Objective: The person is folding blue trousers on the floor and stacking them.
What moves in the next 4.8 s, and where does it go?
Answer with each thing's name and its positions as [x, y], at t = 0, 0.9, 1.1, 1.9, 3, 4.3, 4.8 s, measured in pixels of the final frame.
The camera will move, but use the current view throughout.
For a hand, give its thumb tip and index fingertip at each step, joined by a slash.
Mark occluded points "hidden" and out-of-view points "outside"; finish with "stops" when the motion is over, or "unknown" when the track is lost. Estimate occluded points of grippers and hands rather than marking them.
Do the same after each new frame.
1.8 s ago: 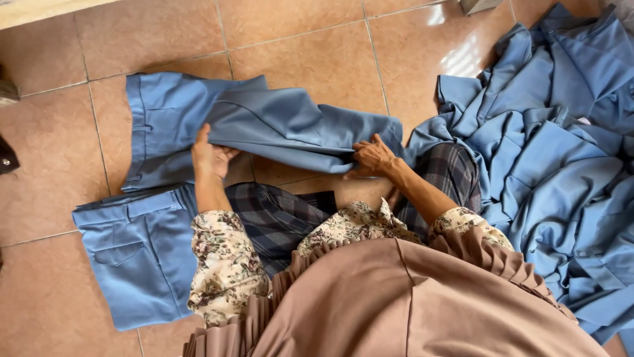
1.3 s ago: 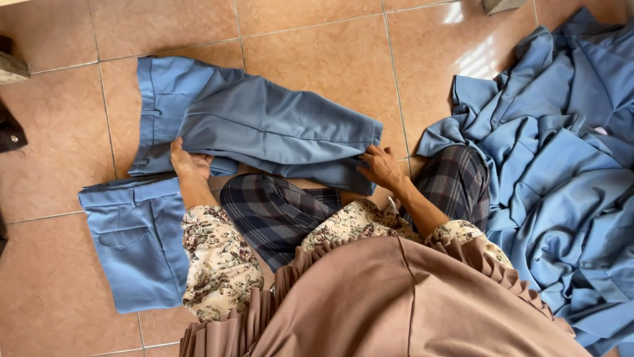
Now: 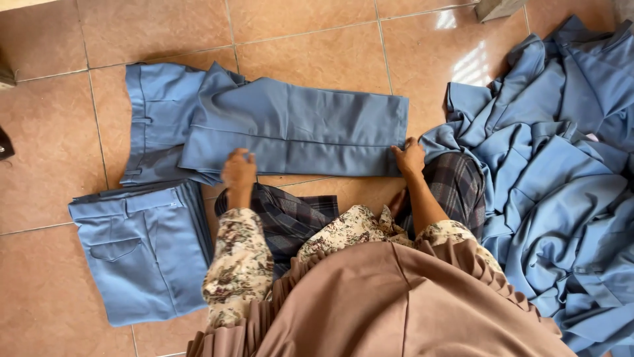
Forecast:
blue trousers: [267, 127] [329, 120] [341, 132] [271, 129] [273, 130] [348, 120] [335, 134]
left hand: [251, 156]/[246, 155] [327, 161]/[328, 143] [352, 180]/[361, 163] [333, 177]/[337, 172] [289, 170]/[274, 147] [301, 165]/[281, 158] [309, 175]/[308, 174]
right hand: [393, 147]/[408, 141] [530, 99]/[533, 96] [542, 105]/[540, 84] [384, 148]/[398, 137] [393, 149]/[395, 148] [360, 190]/[366, 157] [365, 188]/[365, 153]

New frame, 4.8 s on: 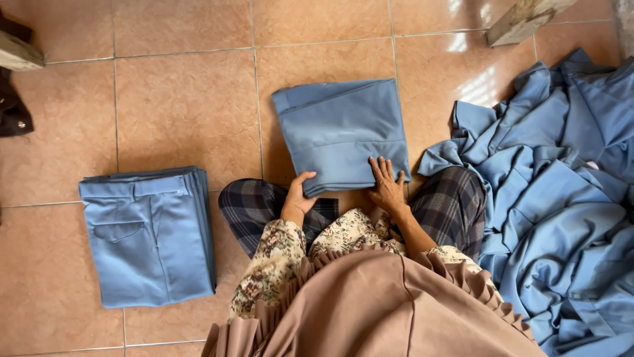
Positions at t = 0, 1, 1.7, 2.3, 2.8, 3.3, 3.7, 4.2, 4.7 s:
blue trousers: [344, 136] [351, 119] [340, 131] [268, 130] [76, 232] [158, 233] [153, 240] [150, 239] [131, 250]
left hand: [315, 174]/[313, 172] [328, 167]/[327, 183] [325, 175]/[311, 171] [214, 170]/[206, 161] [119, 307]/[97, 302] [198, 287]/[182, 293] [196, 291]/[179, 299] [197, 291]/[178, 302] [125, 317]/[106, 330]
right hand: [368, 192]/[371, 157] [362, 176]/[353, 178] [388, 157]/[384, 157] [320, 76]/[327, 73] [124, 158]/[134, 141] [196, 175]/[200, 161] [194, 184]/[195, 167] [190, 178]/[185, 168] [166, 201]/[150, 186]

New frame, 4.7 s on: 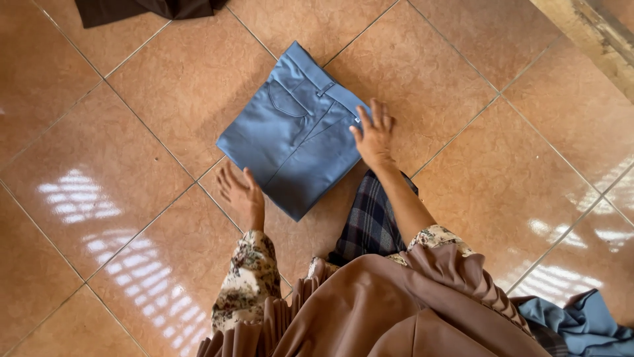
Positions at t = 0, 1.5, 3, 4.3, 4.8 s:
left hand: [249, 169]/[229, 162] [598, 293]/[631, 283] outside [561, 317]/[562, 307] [584, 296]/[583, 298]
right hand: [351, 126]/[358, 106] [608, 315]/outside outside outside outside

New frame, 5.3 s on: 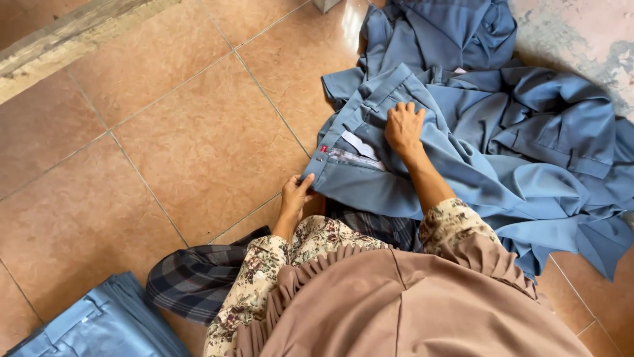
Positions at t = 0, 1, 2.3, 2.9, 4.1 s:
blue trousers: [431, 164] [419, 169] [261, 96] [246, 182] [173, 221]
left hand: [314, 172]/[308, 175] [297, 141]/[266, 131] [83, 141]/[13, 148] [109, 271]/[90, 279] [82, 279]/[96, 284]
right hand: [389, 124]/[394, 115] [348, 179]/[335, 175] [336, 70]/[339, 67] [276, 190]/[280, 191] [274, 181]/[270, 181]

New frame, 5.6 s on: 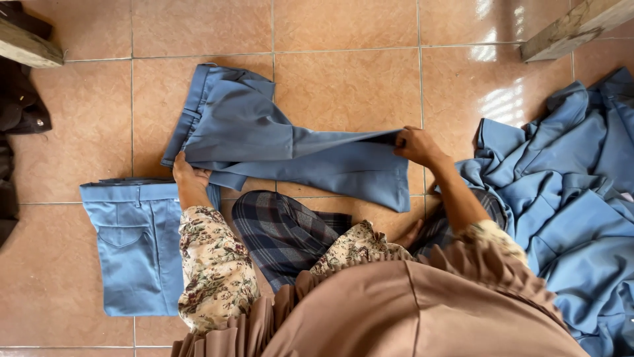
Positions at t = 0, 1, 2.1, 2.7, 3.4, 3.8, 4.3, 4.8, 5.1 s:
blue trousers: [277, 141] [308, 122] [304, 132] [342, 134] [324, 132] [316, 133] [370, 135] [377, 146] [369, 150]
left hand: [177, 148]/[181, 158] [192, 140]/[201, 146] [319, 183]/[316, 181] [364, 181]/[358, 160] [314, 160]/[319, 161] [317, 173]/[313, 160] [368, 190]/[372, 172] [311, 156]/[320, 163] [319, 173]/[311, 170]
right hand: [395, 153]/[400, 146] [468, 162]/[458, 156] [431, 164]/[449, 163] [535, 137]/[533, 129] [367, 155]/[375, 137] [429, 174]/[442, 166] [499, 151]/[506, 137] [354, 165]/[354, 149] [387, 182]/[396, 161]

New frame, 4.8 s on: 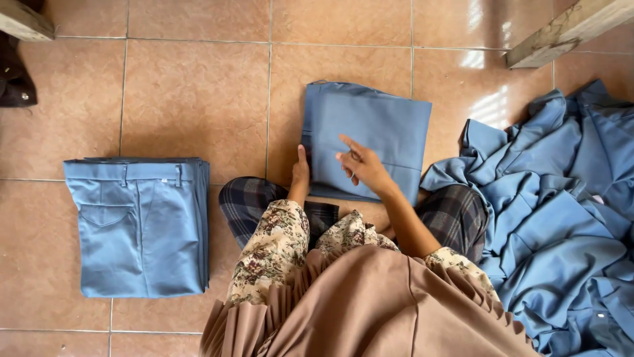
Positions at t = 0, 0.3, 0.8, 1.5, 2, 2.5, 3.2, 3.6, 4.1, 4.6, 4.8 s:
blue trousers: [367, 141] [359, 145] [356, 145] [320, 153] [326, 112] [355, 126] [351, 149] [325, 134] [129, 226] [160, 229] [159, 229]
left hand: [302, 146]/[311, 155] [308, 165]/[301, 162] [315, 176]/[293, 168] [293, 175]/[289, 170] [372, 111]/[357, 93] [344, 176]/[336, 187] [337, 181]/[321, 174] [266, 180]/[266, 156] [155, 282]/[134, 285] [179, 284]/[168, 292] [152, 312]/[152, 315]
right hand: [343, 154]/[344, 139] [374, 175]/[383, 156] [366, 205]/[379, 169] [357, 204]/[353, 173] [353, 182]/[349, 176] [357, 189]/[355, 184] [418, 150]/[418, 158] [391, 87]/[386, 81] [180, 166]/[188, 147] [200, 181]/[207, 165] [197, 172]/[198, 152]

